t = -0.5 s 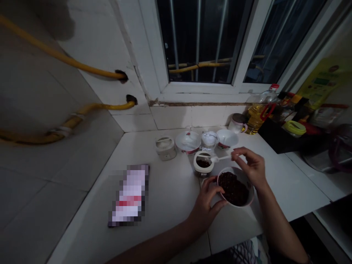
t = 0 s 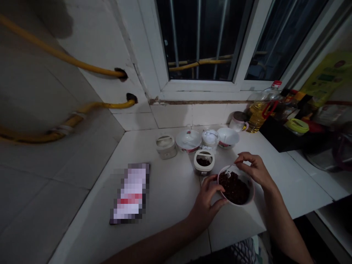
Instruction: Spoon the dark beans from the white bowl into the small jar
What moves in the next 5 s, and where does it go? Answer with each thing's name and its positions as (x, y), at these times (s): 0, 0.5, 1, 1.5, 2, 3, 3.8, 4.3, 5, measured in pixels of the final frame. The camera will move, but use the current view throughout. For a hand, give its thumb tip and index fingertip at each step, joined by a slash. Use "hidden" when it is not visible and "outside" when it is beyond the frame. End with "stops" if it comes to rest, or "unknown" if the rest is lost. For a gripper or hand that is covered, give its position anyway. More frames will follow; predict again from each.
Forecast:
small white plastic spoon: (232, 169) (229, 170) (232, 169) (230, 171) (232, 162) (234, 169) (233, 169) (232, 163) (223, 157)
right hand: (237, 164)/(236, 166) (237, 166)/(235, 165) (242, 160)/(240, 160) (237, 165)/(235, 164) (242, 156)/(241, 154) (240, 166)/(239, 171) (241, 163)/(239, 163) (242, 158)/(241, 157) (235, 156)/(234, 157)

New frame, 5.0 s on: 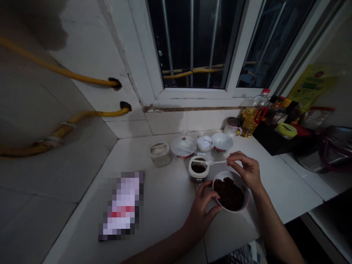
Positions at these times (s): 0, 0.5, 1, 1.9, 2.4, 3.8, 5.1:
small white plastic spoon: (217, 163) (229, 173) (226, 175) (224, 178) (223, 165) (225, 176) (216, 165)
right hand: (228, 162)/(227, 163) (236, 170)/(236, 172) (234, 169)/(233, 171) (232, 172)/(229, 172) (233, 160)/(232, 160) (233, 174)/(232, 175) (228, 163)/(227, 166)

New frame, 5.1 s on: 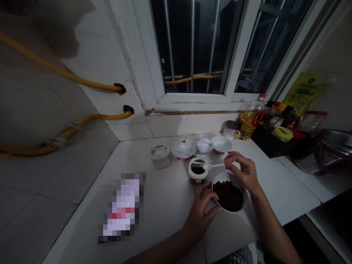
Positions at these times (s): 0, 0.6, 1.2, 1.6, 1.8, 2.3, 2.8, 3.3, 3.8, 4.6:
small white plastic spoon: (215, 166) (223, 178) (227, 176) (221, 166) (208, 168) (231, 176) (227, 177) (227, 176) (207, 168) (224, 177)
right hand: (226, 164)/(226, 167) (229, 175)/(228, 178) (236, 168)/(234, 169) (232, 162)/(231, 162) (217, 167)/(215, 171) (237, 171)/(237, 174) (236, 171)/(235, 172) (236, 169)/(235, 168) (216, 168)/(214, 171) (231, 175)/(228, 175)

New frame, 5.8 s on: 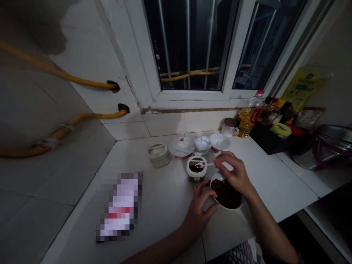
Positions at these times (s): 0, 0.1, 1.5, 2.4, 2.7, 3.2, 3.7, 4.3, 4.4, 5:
small white plastic spoon: (206, 165) (204, 168) (226, 172) (228, 172) (222, 175) (225, 174) stops
right hand: (218, 163)/(215, 166) (214, 167)/(210, 170) (234, 164)/(233, 164) (236, 167)/(236, 170) (228, 173)/(227, 175) (234, 168)/(232, 168) (233, 166)/(231, 166) (231, 169)/(231, 170) (231, 168)/(232, 170) (234, 164)/(233, 164)

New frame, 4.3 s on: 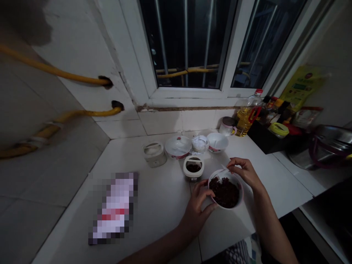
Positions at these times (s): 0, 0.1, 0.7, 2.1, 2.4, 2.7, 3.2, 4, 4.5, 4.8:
small white plastic spoon: (222, 172) (223, 172) (223, 171) (224, 175) (225, 175) (224, 171) (204, 166) (224, 174) (222, 170) (204, 164)
right hand: (229, 169)/(229, 170) (229, 169)/(229, 170) (232, 164)/(231, 164) (233, 169)/(232, 169) (233, 168)/(231, 169) (234, 164)/(232, 164) (215, 165)/(213, 167) (231, 168)/(230, 168) (232, 163)/(231, 163) (215, 162)/(213, 164)

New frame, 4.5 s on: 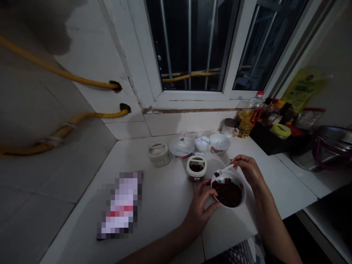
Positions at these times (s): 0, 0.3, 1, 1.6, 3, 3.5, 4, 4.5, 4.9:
small white plastic spoon: (224, 170) (207, 163) (222, 176) (225, 173) (222, 175) (225, 174) (223, 168) (219, 165) (222, 175)
right hand: (233, 162)/(233, 163) (217, 161)/(215, 164) (228, 172)/(226, 174) (234, 166)/(232, 166) (228, 171)/(227, 174) (233, 168)/(232, 169) (232, 162)/(231, 163) (230, 162)/(229, 163) (228, 172)/(226, 175)

